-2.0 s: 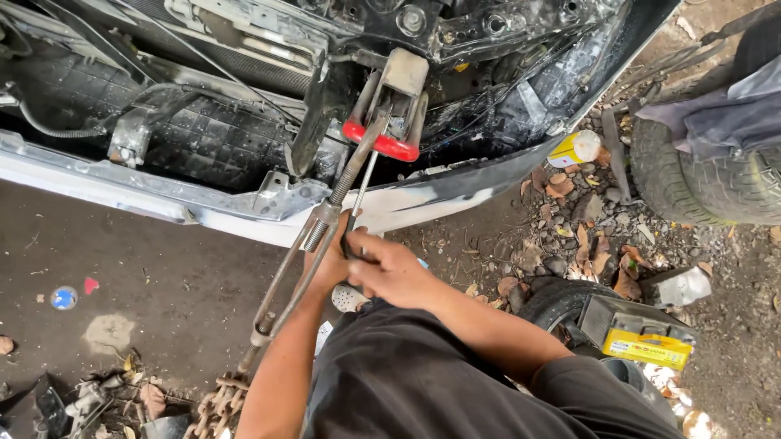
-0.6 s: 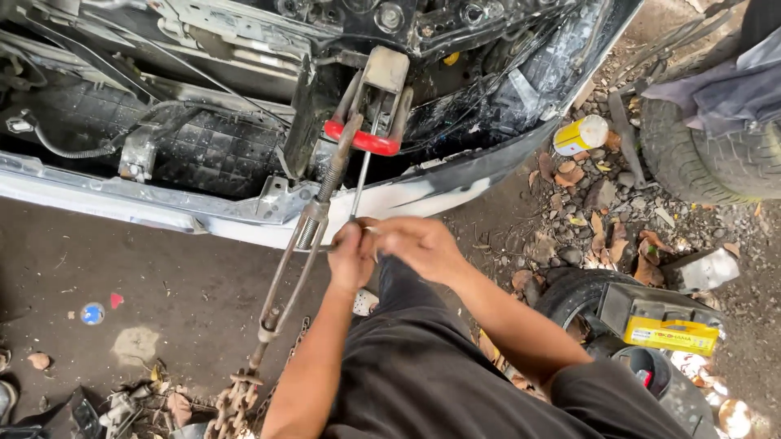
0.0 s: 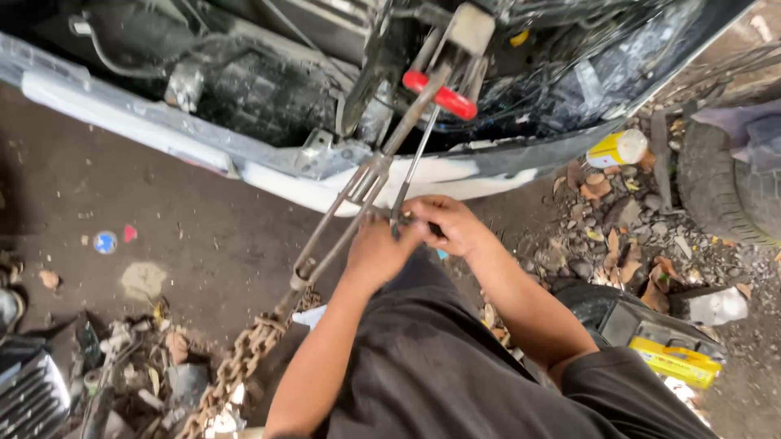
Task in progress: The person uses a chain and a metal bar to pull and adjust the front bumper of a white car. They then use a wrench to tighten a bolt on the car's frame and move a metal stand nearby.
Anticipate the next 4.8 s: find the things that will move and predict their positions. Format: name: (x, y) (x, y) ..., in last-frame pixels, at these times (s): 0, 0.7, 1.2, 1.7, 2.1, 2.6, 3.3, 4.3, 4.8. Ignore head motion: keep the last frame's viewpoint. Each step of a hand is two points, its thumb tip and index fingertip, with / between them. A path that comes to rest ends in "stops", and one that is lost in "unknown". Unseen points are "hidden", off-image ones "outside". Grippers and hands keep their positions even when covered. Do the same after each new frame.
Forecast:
T-handle socket wrench: (409, 177) (422, 163) (462, 177) outside outside outside stops
metal pulling clamp with red end: (454, 61) (454, 61) (454, 61) (462, 60) (462, 56) (473, 74) (460, 78) (473, 53) (460, 56)
rusty chain with turnbuckle hook: (334, 226) (334, 226) (334, 226) (242, 322) (138, 431) outside hidden (239, 327) (334, 205)
left hand: (416, 224)/(391, 216) (414, 204)/(417, 180) (454, 282)/(431, 237) (464, 148)/(431, 68) (466, 123)/(455, 102) (473, 142)/(447, 97) (444, 126)/(416, 75) (394, 151)/(349, 96) (360, 171)/(340, 154)
right hand: (423, 202)/(408, 210) (435, 216)/(421, 201) (441, 210)/(430, 217) outside outside (530, 93)/(535, 82) (521, 93)/(506, 93) (580, 45)/(552, 51) (586, 42)/(557, 54)

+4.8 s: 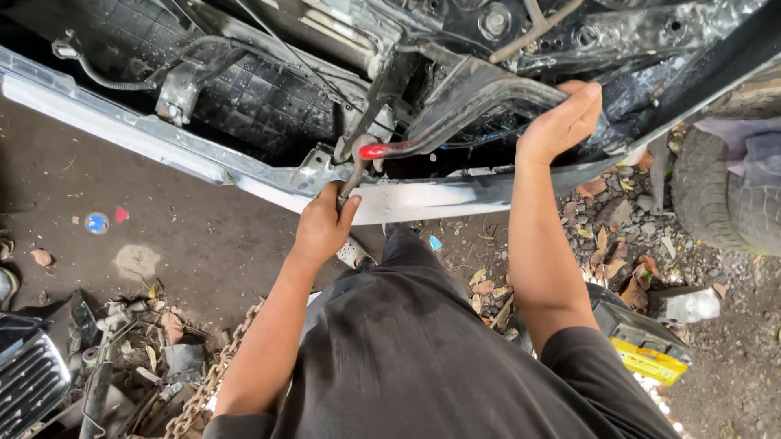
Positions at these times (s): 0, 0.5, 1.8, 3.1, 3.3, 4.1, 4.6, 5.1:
metal pulling clamp with red end: (464, 100) (472, 104) (466, 123) stops
rusty chain with turnbuckle hook: (330, 226) (329, 223) (302, 252) (309, 258) (307, 258) (304, 251) (307, 253) (311, 244)
left hand: (357, 201)/(338, 181) (354, 200)/(336, 194) (316, 300)/(283, 280) (295, 304)/(285, 301) (295, 303)/(285, 299) (296, 296)/(282, 284) (300, 303)/(283, 282) (295, 307)/(276, 284)
right hand: (594, 89)/(563, 94) (594, 98)/(569, 88) (432, 235)/(449, 194) (407, 241)/(439, 183) (403, 242)/(433, 187) (403, 245)/(416, 209) (403, 209)/(440, 157) (366, 283)/(367, 259)

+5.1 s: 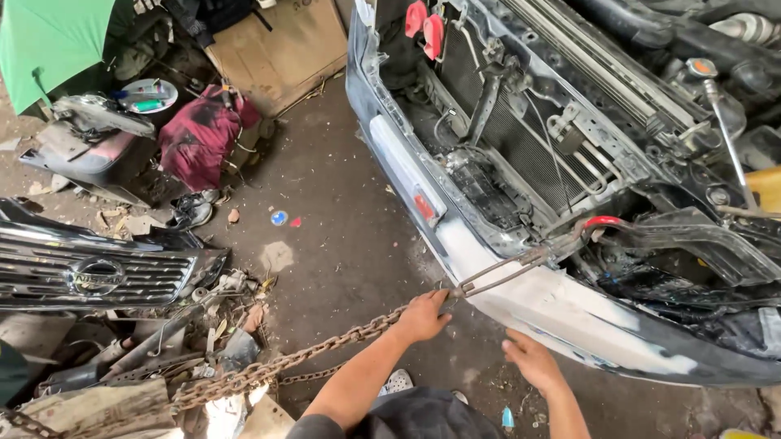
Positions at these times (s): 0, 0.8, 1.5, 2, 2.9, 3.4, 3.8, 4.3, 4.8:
T-handle socket wrench: (735, 159) (731, 159) (624, 329) (580, 288) (618, 294) (619, 290) (626, 284) (609, 295) (644, 280)
metal pulling clamp with red end: (683, 238) (683, 238) (683, 238) (683, 238) (683, 238) (705, 236) (689, 238) (684, 242) (684, 242)
left hand: (447, 317)/(445, 292) (482, 277)/(474, 250) (610, 241)/(617, 234) (627, 274)/(623, 275) (643, 271)/(646, 282) (634, 241)/(639, 233) (620, 240)/(632, 225) (562, 311)/(564, 303) (632, 325)/(629, 315)
right hand: (506, 342)/(510, 329) (733, 176)/(747, 180) (604, 358)/(629, 338) (604, 296)/(611, 287) (576, 316)/(632, 306) (571, 304)/(626, 292) (596, 299)/(614, 280) (558, 323)/(573, 310) (604, 301)/(590, 294)

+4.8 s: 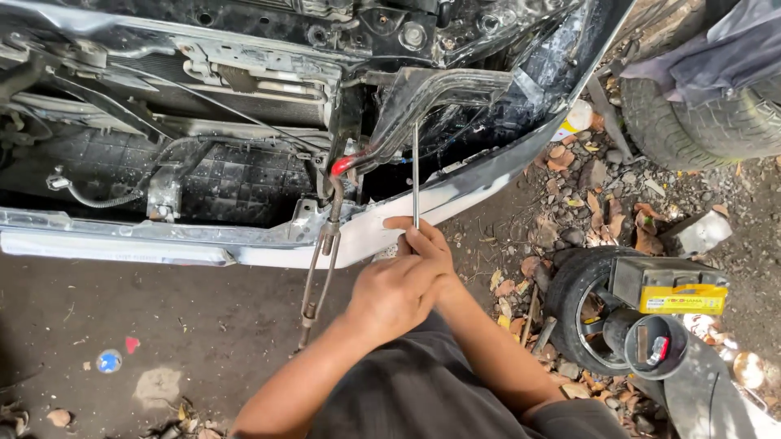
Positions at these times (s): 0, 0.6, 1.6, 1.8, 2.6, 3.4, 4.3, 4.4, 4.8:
left hand: (439, 277)/(430, 268) (372, 243)/(372, 235) (462, 292)/(447, 268) (368, 251)/(383, 245) (392, 246)/(408, 238) (436, 267)/(423, 249) (355, 242)/(366, 272) (364, 247)/(371, 275) (509, 282)/(476, 285)
right hand: (408, 229)/(394, 223) (442, 226)/(428, 240) (440, 232)/(421, 243) (425, 230)/(403, 236) (400, 246)/(398, 245) (424, 231)/(418, 259) (407, 258)/(435, 211) (413, 249)/(435, 214) (423, 239)/(410, 245)

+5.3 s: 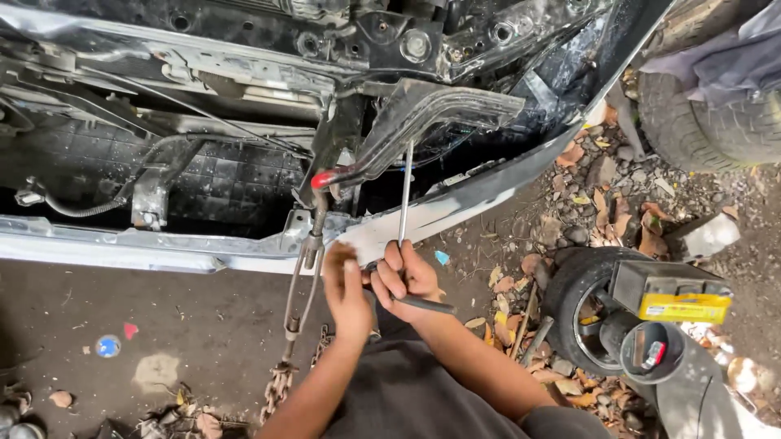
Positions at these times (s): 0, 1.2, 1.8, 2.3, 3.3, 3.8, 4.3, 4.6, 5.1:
T-handle socket wrench: (404, 217) (403, 209) (406, 206) (406, 217) (409, 221) (414, 222) (407, 219) (405, 217) (439, 266)
rusty chain with turnbuckle hook: (301, 290) (301, 290) (301, 290) (301, 290) (301, 290) (301, 290) (301, 290) (301, 290) (313, 240)
left hand: (348, 260)/(354, 245) (367, 297)/(361, 305) (477, 312)/(454, 315) (364, 247)/(377, 267) (349, 260)/(352, 284) (348, 265)/(351, 290) (343, 276)/(334, 293) (348, 272)/(336, 293) (329, 239)/(305, 241)
right hand: (411, 240)/(398, 264) (394, 258)/(387, 259) (411, 248)/(400, 265) (405, 246)/(389, 254) (411, 316)/(407, 300) (412, 314)/(414, 306) (401, 306)/(404, 297) (385, 304)/(394, 292) (483, 370)/(478, 352)

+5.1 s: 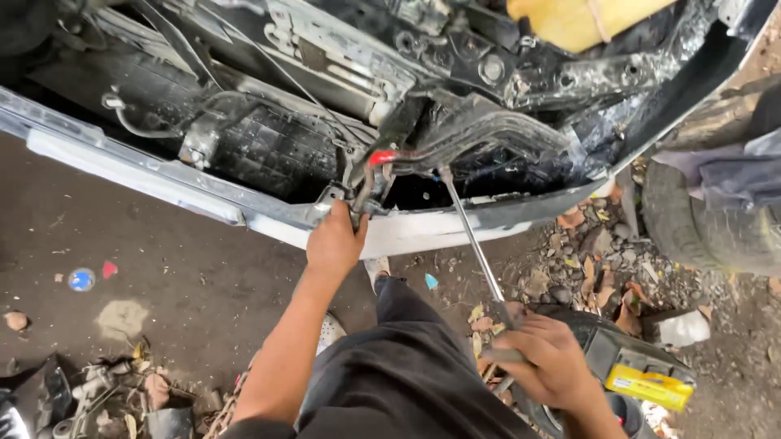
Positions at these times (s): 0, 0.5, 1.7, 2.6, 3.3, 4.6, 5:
T-handle socket wrench: (478, 254) (477, 45) hidden hidden hidden hidden hidden
rusty chain with turnbuckle hook: (351, 213) (305, 270) (305, 260) (305, 260) (292, 328) (212, 372) (212, 372)
left hand: (368, 216)/(345, 212) (366, 209)/(344, 211) (313, 296)/(291, 270) outside outside outside outside
right hand: (499, 354)/(498, 336) (528, 103)/(531, 93) unknown

